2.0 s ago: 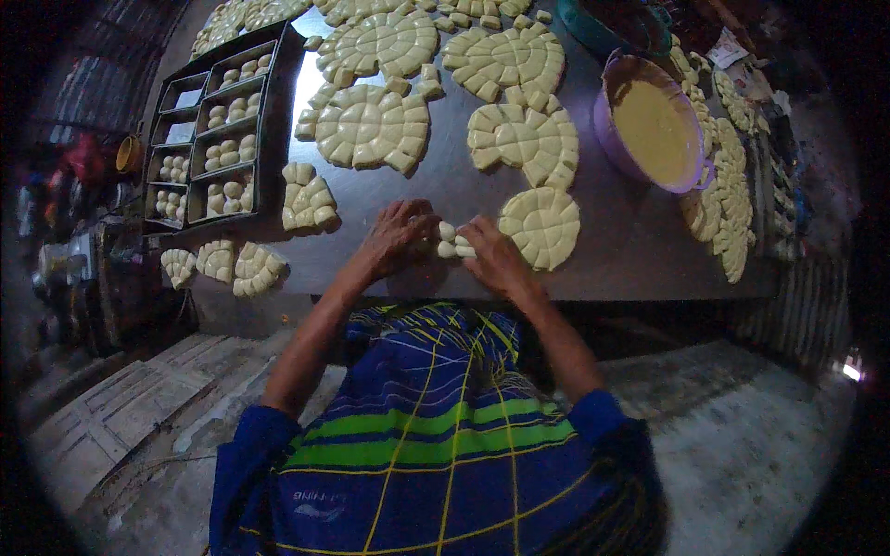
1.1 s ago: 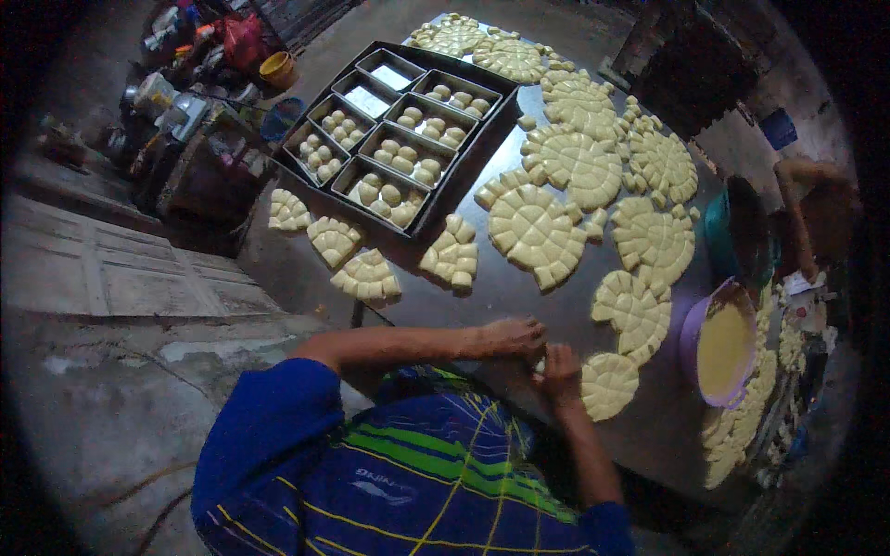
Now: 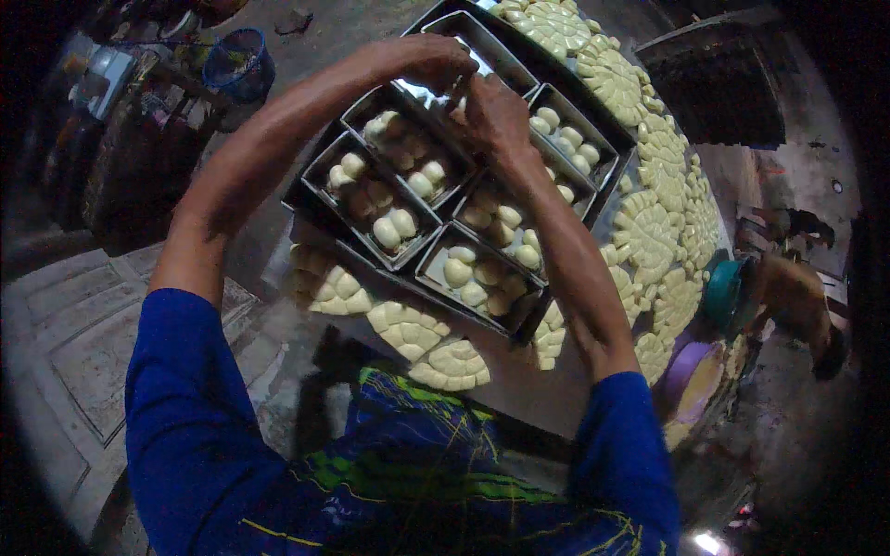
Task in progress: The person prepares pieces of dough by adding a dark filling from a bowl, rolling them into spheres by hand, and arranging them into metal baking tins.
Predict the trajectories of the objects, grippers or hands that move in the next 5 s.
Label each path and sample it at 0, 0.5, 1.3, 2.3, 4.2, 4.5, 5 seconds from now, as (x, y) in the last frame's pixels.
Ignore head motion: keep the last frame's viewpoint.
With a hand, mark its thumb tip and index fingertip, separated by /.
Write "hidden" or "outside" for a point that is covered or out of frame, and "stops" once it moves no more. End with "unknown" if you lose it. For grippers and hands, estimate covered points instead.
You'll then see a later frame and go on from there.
small dough ball: (499, 303) (499, 303) (498, 296) (564, 369) (597, 401) (583, 394) (546, 386)
left hand: (445, 90)/(453, 78) (435, 91)/(446, 81) (469, 263)/(474, 234) (549, 351)/(554, 338) (592, 396)/(592, 386) (576, 389)/(573, 385) (543, 386)/(551, 353)
right hand: (457, 109)/(472, 90) (505, 135)/(516, 122) (510, 295)/(508, 287) (561, 390)/(574, 381) (591, 398)/(611, 386) (581, 393)/(579, 388) (546, 385)/(546, 356)

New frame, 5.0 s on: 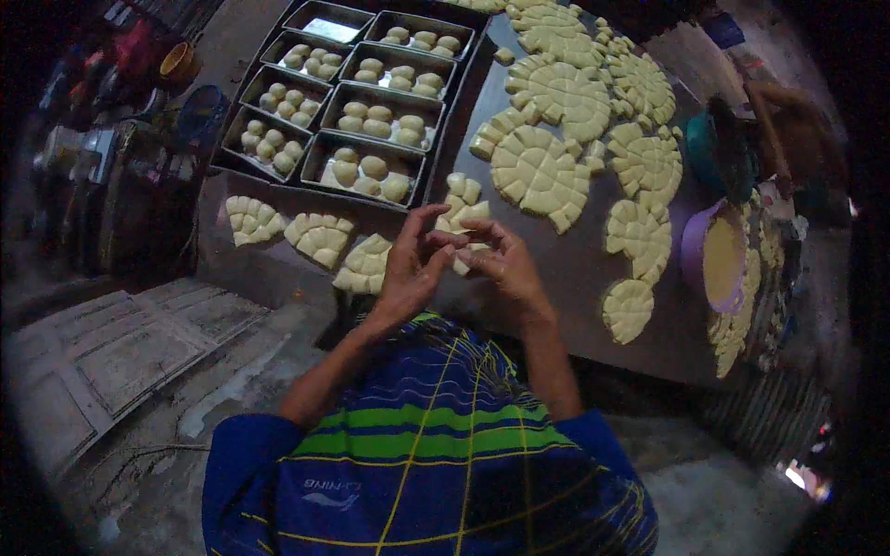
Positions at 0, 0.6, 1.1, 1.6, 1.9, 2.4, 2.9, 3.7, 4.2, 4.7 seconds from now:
small dough ball: (458, 250) (385, 182) (400, 177) (397, 180) (389, 182) (407, 194) stops
pale dough piece: (563, 218) (563, 218) (563, 218) (563, 218) (563, 218) (563, 218) (547, 216) (629, 311) (596, 296) (666, 306)
left hand: (453, 251)/(447, 210) (362, 197)/(371, 175) (411, 225)/(409, 194) (406, 232)/(405, 202) (396, 223)/(398, 196) (467, 242)/(469, 232) (549, 225)/(546, 215) (608, 312)/(607, 299) (580, 276)/(575, 287) (642, 335)/(639, 327)
right hand: (463, 254)/(462, 227) (419, 186)/(415, 173) (421, 189)/(410, 167) (411, 198)/(408, 182) (404, 192)/(399, 179) (567, 272)/(568, 268) (649, 332)/(645, 328) (616, 310)/(615, 299) (578, 298)/(584, 281) (590, 320)/(584, 305)

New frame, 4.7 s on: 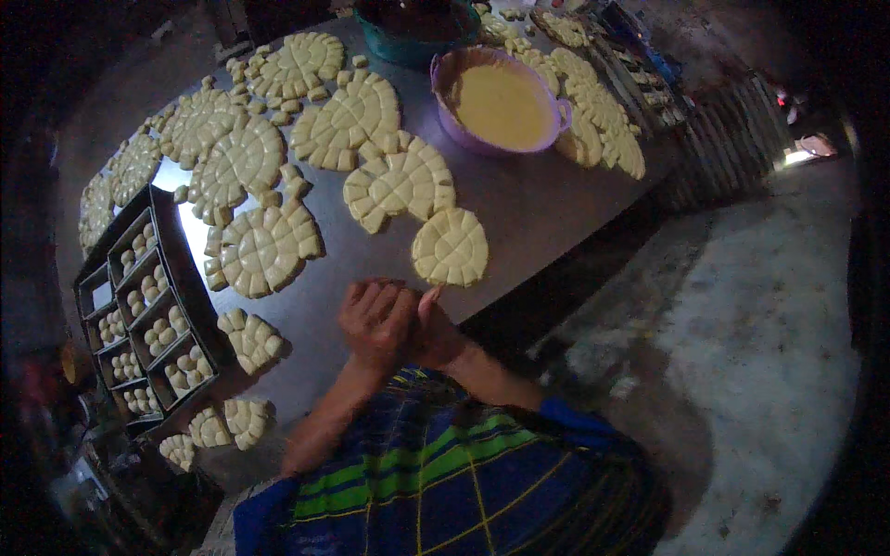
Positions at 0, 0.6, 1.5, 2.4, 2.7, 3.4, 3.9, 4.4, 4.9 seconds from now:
pale dough piece: (441, 229) (529, 154) (489, 147) (472, 163) (453, 231) (408, 271) (408, 266) (419, 285) (398, 263)
left hand: (425, 293)/(412, 292) (457, 248)/(456, 241) (388, 308)/(384, 305) (429, 237)/(447, 231) (428, 242)/(446, 231) (393, 269)/(391, 261) (402, 273)/(370, 251) (399, 273)/(398, 254) (378, 265)/(391, 253)
right hand: (394, 315)/(382, 305) (528, 161)/(518, 149) (480, 147)/(475, 144) (488, 166)/(458, 145) (468, 232)/(443, 196) (437, 288)/(419, 262) (433, 279)/(417, 251) (437, 275)/(429, 259) (419, 275)/(389, 259)

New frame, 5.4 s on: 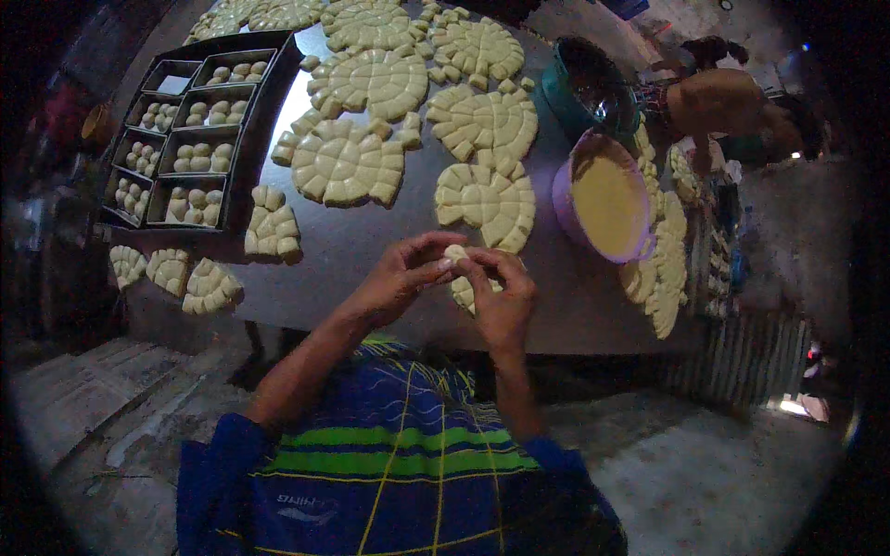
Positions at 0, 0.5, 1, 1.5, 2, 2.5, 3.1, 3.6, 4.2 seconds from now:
pale dough piece: (455, 257) (446, 262) (443, 273) (430, 276) (404, 288) (368, 286) stops
pale dough piece: (448, 215) (448, 215) (448, 215) (448, 215) (448, 215) (448, 215) (448, 215) (431, 205) hidden
left hand: (450, 265)/(459, 242) (438, 249)/(451, 250) (429, 266)/(438, 263) (422, 276)/(424, 280) (403, 280)/(392, 247) (375, 291)/(374, 239) (301, 256)/(302, 228) (330, 254)/(333, 244) (511, 292)/(516, 277)
right hand: (466, 262)/(473, 252) (451, 282)/(448, 263) (439, 279)/(451, 249) (435, 277)/(433, 273) (412, 288)/(415, 272) (382, 298)/(379, 276) (419, 259)/(409, 241) (438, 211)/(436, 202) (534, 280)/(479, 279)

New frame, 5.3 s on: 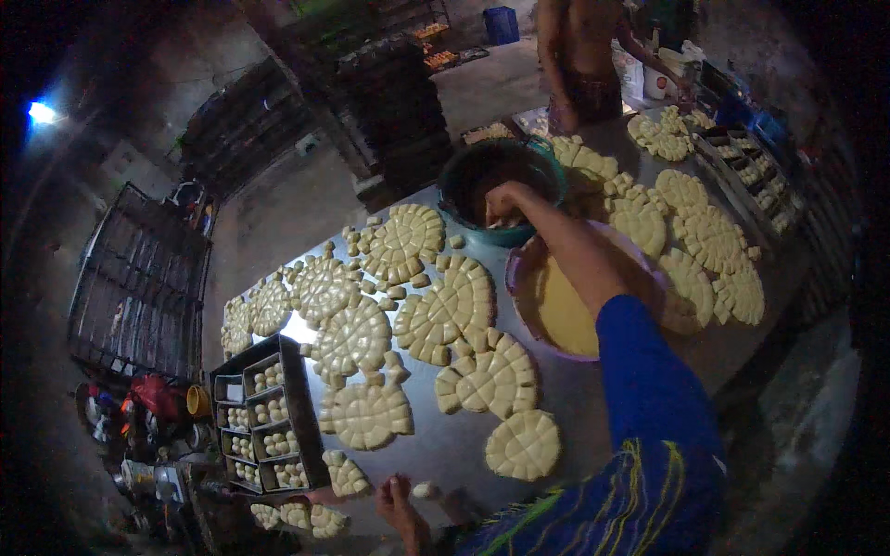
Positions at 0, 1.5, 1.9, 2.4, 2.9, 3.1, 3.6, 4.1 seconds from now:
pale dough piece: (501, 218) (452, 453) (435, 468) (429, 488) (420, 488) (418, 478) (426, 481) (429, 483)
left hand: (393, 481)/(399, 479) (429, 467)/(444, 459) (399, 470)/(417, 464) (419, 495)/(418, 485) (402, 478)/(421, 469) (405, 477)/(412, 465) (417, 490)/(419, 472) (417, 483)/(424, 471)
right hand: (500, 224)/(487, 227) (458, 463)/(452, 414) (452, 480)/(442, 458) (450, 493)/(431, 482) (430, 493)/(411, 485) (420, 496)/(408, 483) (433, 485)/(432, 473) (443, 494)/(421, 490)

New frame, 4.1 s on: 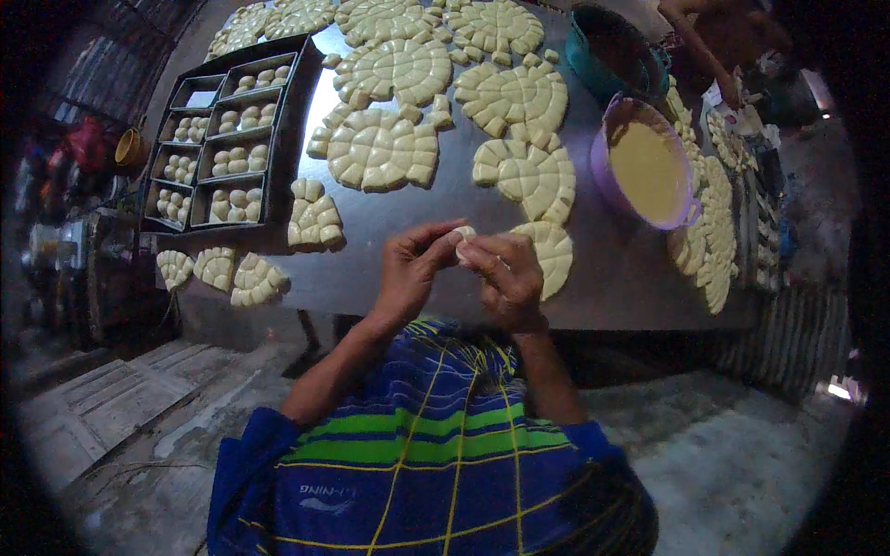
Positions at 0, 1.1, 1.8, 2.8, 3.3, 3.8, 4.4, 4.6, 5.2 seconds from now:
pale dough piece: (464, 243) (409, 262) stops
pale dough piece: (485, 174) (485, 174) (485, 174) (572, 219) (617, 247) (646, 217) (647, 220) (658, 223) (562, 218)
left hand: (457, 236)/(466, 225) (386, 246)/(386, 196) (339, 248)/(345, 226) (503, 237)/(501, 217) (586, 243)/(593, 230) (477, 241)/(477, 236) (480, 245)/(479, 239) (477, 247)/(477, 243) (529, 234)/(545, 234)
right hand: (474, 264)/(468, 243) (430, 269)/(427, 252) (454, 263)/(451, 248) (491, 236)/(471, 236) (618, 248)/(608, 240) (651, 216)/(647, 212) (653, 223)/(644, 215) (661, 223)/(652, 216) (573, 237)/(577, 178)

